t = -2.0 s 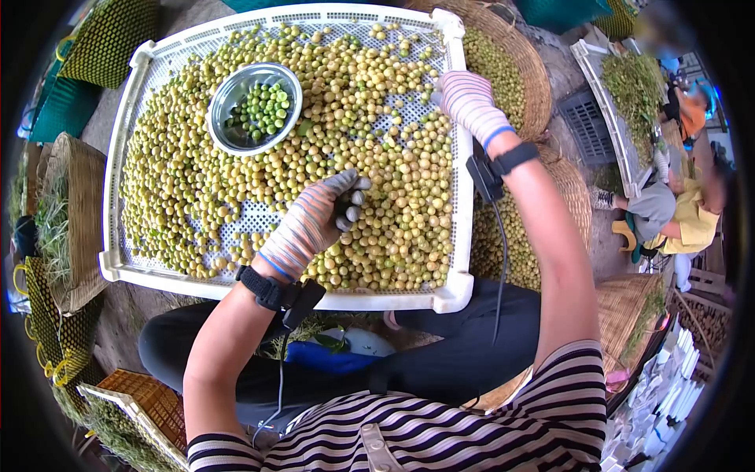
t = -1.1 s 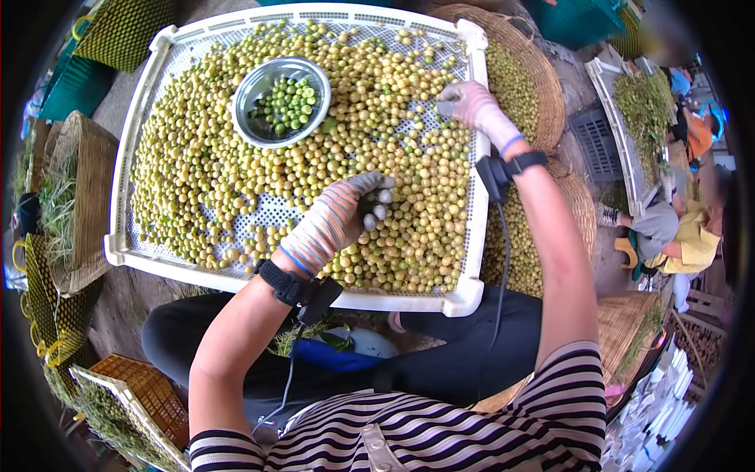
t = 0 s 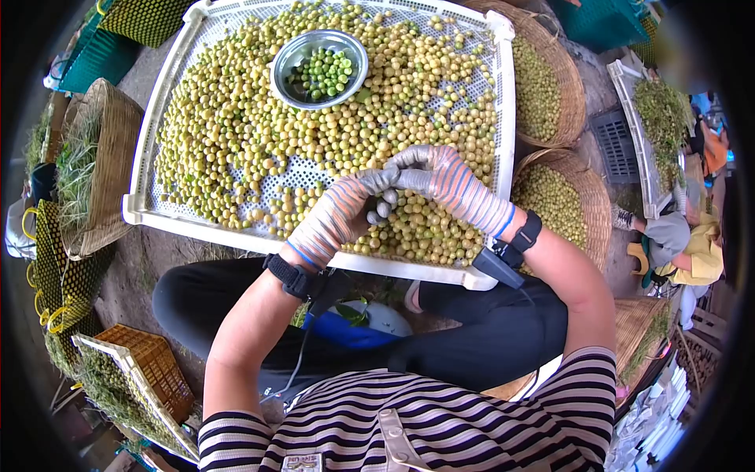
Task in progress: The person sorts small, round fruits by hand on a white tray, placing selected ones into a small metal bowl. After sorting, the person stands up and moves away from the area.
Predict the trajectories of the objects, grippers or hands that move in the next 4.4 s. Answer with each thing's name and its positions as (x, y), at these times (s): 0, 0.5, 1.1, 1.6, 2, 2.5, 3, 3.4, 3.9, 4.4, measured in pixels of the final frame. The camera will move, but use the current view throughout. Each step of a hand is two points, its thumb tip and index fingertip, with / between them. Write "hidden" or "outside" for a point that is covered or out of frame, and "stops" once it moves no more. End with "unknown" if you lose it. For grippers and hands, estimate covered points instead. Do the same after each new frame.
handful of small green fruits: (374, 203) (365, 210) (378, 188) (386, 180) (369, 185) (388, 174) (400, 162) (416, 140) (405, 151) (415, 143)
left hand: (390, 171)/(393, 182) (390, 182)/(388, 194) (387, 161)/(403, 166) (406, 148)/(408, 158) (378, 152)/(387, 148) (392, 143)/(410, 153) (406, 129)/(420, 141) (427, 110)/(438, 117) (424, 121)/(428, 133) (423, 117)/(434, 127)
right hand: (396, 177)/(389, 175) (393, 191)/(392, 185) (426, 124)/(433, 119) (411, 133)/(411, 138) (401, 275)/(410, 263) (447, 126)/(444, 122) (450, 99)/(443, 90) (456, 105)/(461, 101) (428, 129)/(433, 126) (465, 92)/(465, 87)

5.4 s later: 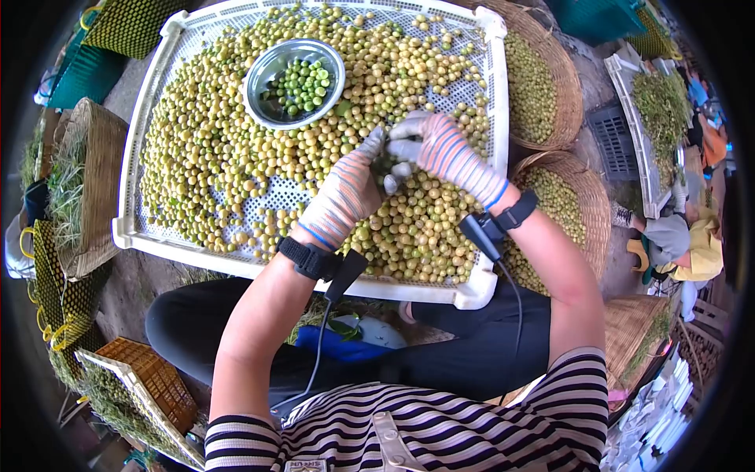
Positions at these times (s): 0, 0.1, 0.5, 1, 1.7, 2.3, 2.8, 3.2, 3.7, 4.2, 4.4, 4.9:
handful of small green fruits: (382, 166) (378, 173) (361, 177) (353, 199) (342, 191) (336, 202) (323, 202) (330, 200) (342, 217) (324, 193) (290, 106) hidden
left hand: (378, 132)/(396, 142) (375, 135)/(394, 142) (349, 142)/(377, 160) (355, 162)/(368, 166) (343, 162)/(358, 166) (335, 167)/(347, 171) (323, 179)/(337, 175) (332, 170)/(348, 165) (354, 192)/(366, 185) (319, 160)/(337, 159) (305, 114)/(309, 95) (267, 125)/(275, 100)
right hand: (391, 149)/(392, 143) (386, 158)/(387, 150) (371, 160)/(371, 156) (364, 183)/(370, 163) (398, 121)/(398, 116) (350, 177)/(350, 162) (352, 149)/(362, 141) (349, 142)/(357, 144) (378, 135)/(391, 129) (356, 127)/(357, 125) (362, 113)/(353, 109) (372, 132)/(396, 126)

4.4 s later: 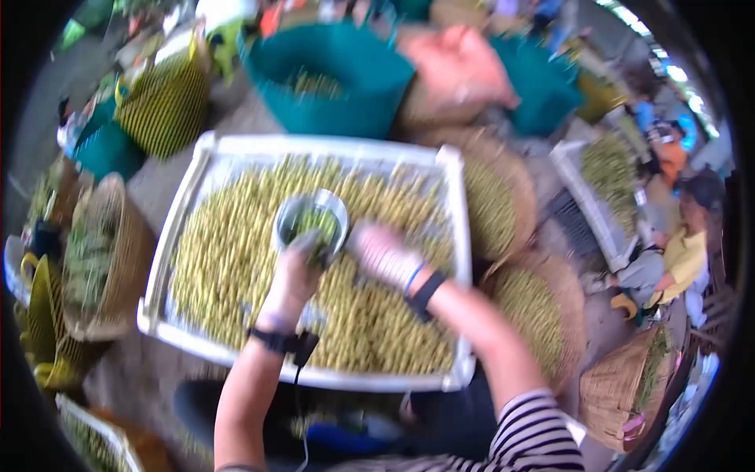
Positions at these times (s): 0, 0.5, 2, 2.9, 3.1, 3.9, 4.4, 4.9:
left hand: (324, 252)/(326, 239) (305, 258)/(306, 241) (354, 290)/(357, 282) (361, 267)/(366, 271) (353, 270)/(365, 275) (368, 283)/(357, 268) (368, 288)/(357, 274) (373, 288)/(362, 279)
right hand: (360, 251)/(354, 248) (368, 265)/(384, 259) (388, 252)/(396, 251) (386, 266)/(386, 262) (384, 255)/(380, 246) (391, 258)/(380, 254) (392, 267)/(384, 258) (370, 277)/(370, 274)

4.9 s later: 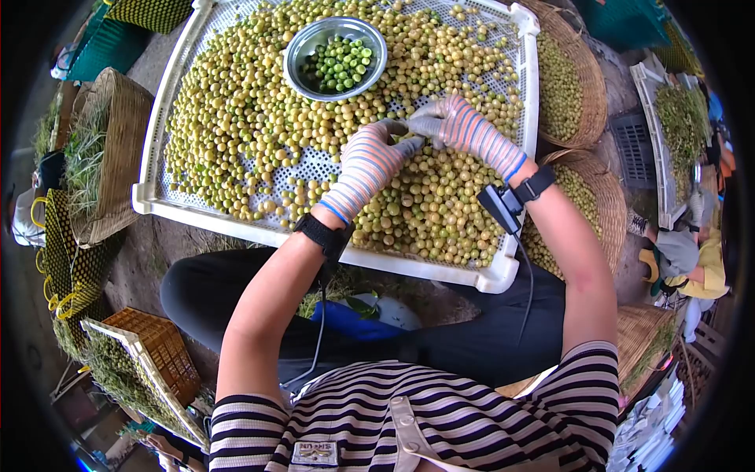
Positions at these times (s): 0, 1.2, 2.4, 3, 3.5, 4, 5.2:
left hand: (415, 143)/(400, 129) (410, 135)/(389, 117) (375, 137)/(393, 143) (396, 118)/(399, 140) (338, 74)/(329, 48) (370, 147)/(381, 142) (439, 170)/(445, 170)
right hand: (412, 127)/(413, 124) (398, 113)/(402, 116) (386, 142)/(377, 134) (413, 123)/(414, 111) (395, 195)/(390, 191) (385, 157)/(389, 151) (450, 165)/(446, 159)

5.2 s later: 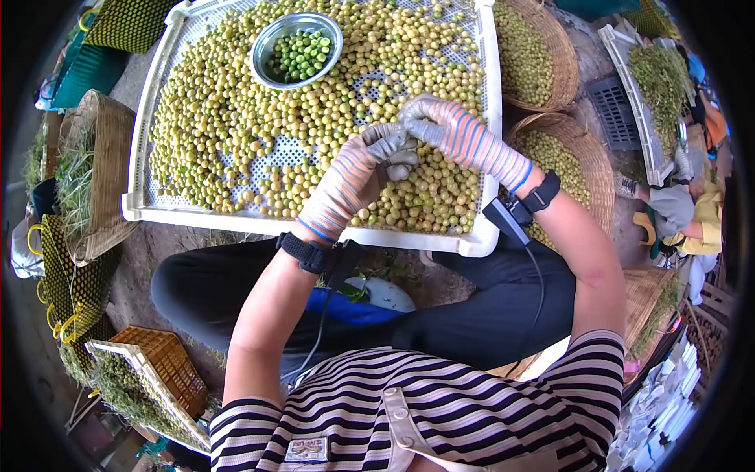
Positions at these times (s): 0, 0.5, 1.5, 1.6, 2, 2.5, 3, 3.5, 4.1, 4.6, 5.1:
left hand: (397, 132)/(405, 133) (412, 156)/(408, 140) (414, 158)/(412, 128) (420, 159)/(415, 127) (423, 163)/(421, 152) (395, 166)/(384, 148) (394, 159)/(385, 124) (400, 158)/(390, 123) (406, 151)/(404, 126) (375, 165)/(371, 144) (399, 154)/(383, 132)
right hand: (409, 128)/(406, 124) (492, 105)/(490, 102) (462, 138)/(466, 137) (462, 136)/(466, 137) (436, 163)/(437, 164) (430, 162)/(433, 155) (432, 129)/(437, 126) (439, 132)/(447, 125) (413, 141)/(418, 142) (408, 142)/(411, 131) (403, 137)/(407, 138)

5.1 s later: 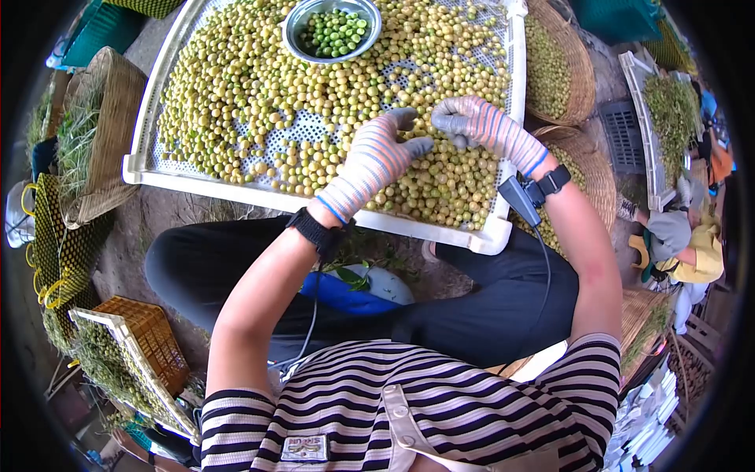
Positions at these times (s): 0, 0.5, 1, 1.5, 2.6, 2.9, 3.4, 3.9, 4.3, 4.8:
left hand: (428, 142)/(413, 119) (404, 143)/(397, 126) (422, 133)/(410, 121) (425, 158)/(419, 134) (296, 137)/(289, 120) (342, 136)/(326, 92) (360, 199)/(368, 168) (332, 138)/(356, 157) (319, 166)/(334, 176) (338, 220)/(334, 237)
right hand: (433, 126)/(435, 129) (440, 108)/(433, 102) (422, 109)/(425, 111) (448, 149)/(449, 144) (333, 283)/(337, 271) (369, 130)/(356, 100) (391, 84)/(388, 84) (341, 136)/(344, 137) (318, 123)/(318, 116) (279, 146)/(260, 129)

